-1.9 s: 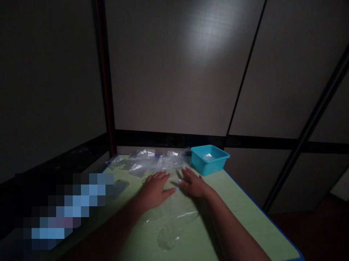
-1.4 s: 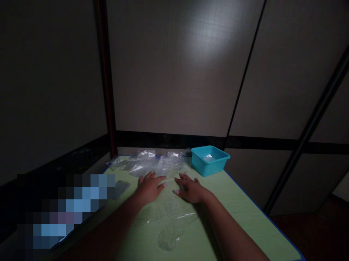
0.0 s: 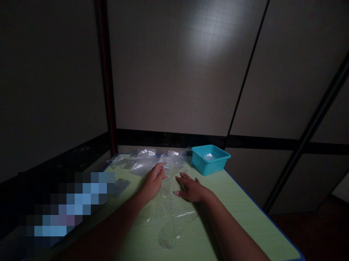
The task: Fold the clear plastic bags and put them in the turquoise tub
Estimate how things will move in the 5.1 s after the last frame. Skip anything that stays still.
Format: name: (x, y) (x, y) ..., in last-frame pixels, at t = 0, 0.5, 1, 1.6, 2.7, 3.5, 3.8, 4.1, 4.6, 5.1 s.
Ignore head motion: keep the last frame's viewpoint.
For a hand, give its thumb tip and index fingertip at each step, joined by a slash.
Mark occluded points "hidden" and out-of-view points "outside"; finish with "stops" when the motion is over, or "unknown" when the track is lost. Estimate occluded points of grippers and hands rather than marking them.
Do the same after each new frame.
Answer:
clear plastic bag: (169, 207) (168, 207) (170, 208) (172, 207) (173, 207) (172, 204) (171, 201) stops
left hand: (164, 168)/(167, 165) (162, 167)/(164, 172) (173, 197)/(173, 181) (181, 213)/(183, 182) (176, 234)/(179, 213) (180, 219)/(179, 214) (176, 201)/(175, 201) (174, 192)/(173, 195) (182, 204)/(176, 203) (183, 216)/(178, 198)

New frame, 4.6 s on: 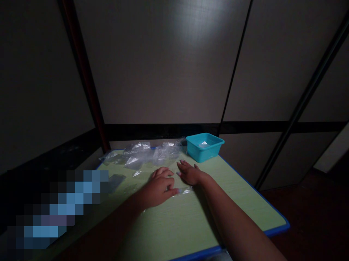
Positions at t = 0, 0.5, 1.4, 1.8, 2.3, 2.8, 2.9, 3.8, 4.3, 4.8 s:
left hand: (178, 192)/(172, 191) (179, 202)/(174, 186) (172, 183)/(167, 184) (175, 211)/(169, 191) (175, 205)/(171, 198) (174, 187)/(169, 185) (176, 200)/(171, 189) (172, 183)/(171, 188) (176, 191)/(174, 180) (175, 205)/(169, 196)

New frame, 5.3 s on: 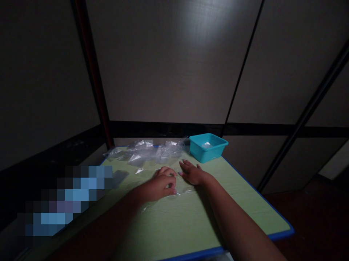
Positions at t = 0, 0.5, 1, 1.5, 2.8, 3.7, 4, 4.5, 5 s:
clear plastic bag: (168, 188) (169, 187) (169, 186) (170, 188) (167, 184) (162, 183) (160, 183) stops
left hand: (176, 193)/(172, 191) (171, 179)/(168, 180) (178, 184)/(181, 173) (179, 195)/(179, 175) unknown

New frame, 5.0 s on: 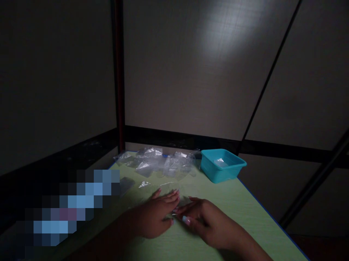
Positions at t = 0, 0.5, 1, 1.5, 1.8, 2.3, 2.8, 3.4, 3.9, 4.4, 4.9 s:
clear plastic bag: (166, 203) (168, 204) (173, 202) (175, 201) (174, 202) (173, 206) (171, 203) (171, 203) (169, 201) stops
left hand: (171, 224)/(185, 200) (174, 213)/(186, 205) (174, 208)/(182, 206) (172, 203)/(176, 208) (171, 202)/(166, 213) (168, 201)/(164, 206) (164, 199)/(157, 201) (161, 194)/(156, 200) (158, 188)/(155, 196) (158, 188)/(156, 195) (158, 187)/(156, 193)
right hand: (186, 222)/(193, 238) (192, 216)/(190, 208) (197, 206)/(198, 208) (198, 202)/(200, 206) (199, 199)/(200, 202) (199, 199)/(203, 202) (197, 193)/(198, 196) (198, 194)/(197, 196) (198, 194)/(196, 193) (202, 193)/(197, 190) (203, 192)/(199, 185)

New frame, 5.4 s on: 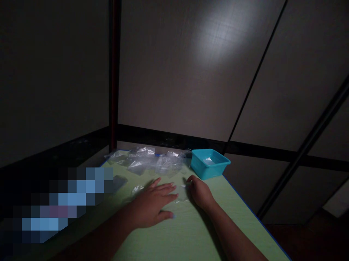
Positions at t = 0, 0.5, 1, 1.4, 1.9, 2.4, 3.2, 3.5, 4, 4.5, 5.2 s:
left hand: (172, 215)/(180, 196) (171, 223)/(178, 199) (173, 222)/(177, 203) (172, 217)/(176, 202) (173, 222)/(178, 204) (163, 193)/(162, 186) (156, 194)/(156, 193) (163, 201)/(159, 190) (162, 197)/(163, 193) (150, 190)/(153, 187) (143, 194)/(149, 194)
right hand: (193, 186)/(188, 182) (193, 187)/(188, 183) (181, 188)/(178, 176) (179, 196)/(178, 183) (176, 191)/(173, 179) (186, 184)/(183, 175) (175, 191)/(177, 176) stops

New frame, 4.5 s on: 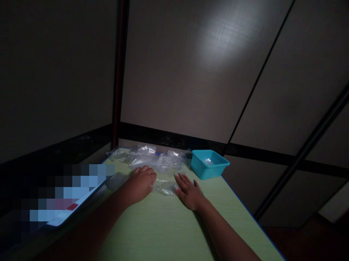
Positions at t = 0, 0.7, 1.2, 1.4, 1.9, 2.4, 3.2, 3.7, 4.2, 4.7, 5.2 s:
left hand: (151, 188)/(154, 185) (144, 191)/(150, 192) (144, 181)/(150, 184) (150, 181)/(156, 180) (170, 200)/(177, 189) (168, 190)/(170, 192) (162, 186)/(162, 189) (170, 197)/(174, 188) (163, 191)/(167, 192) (154, 180)/(157, 175) (157, 194)/(153, 193)

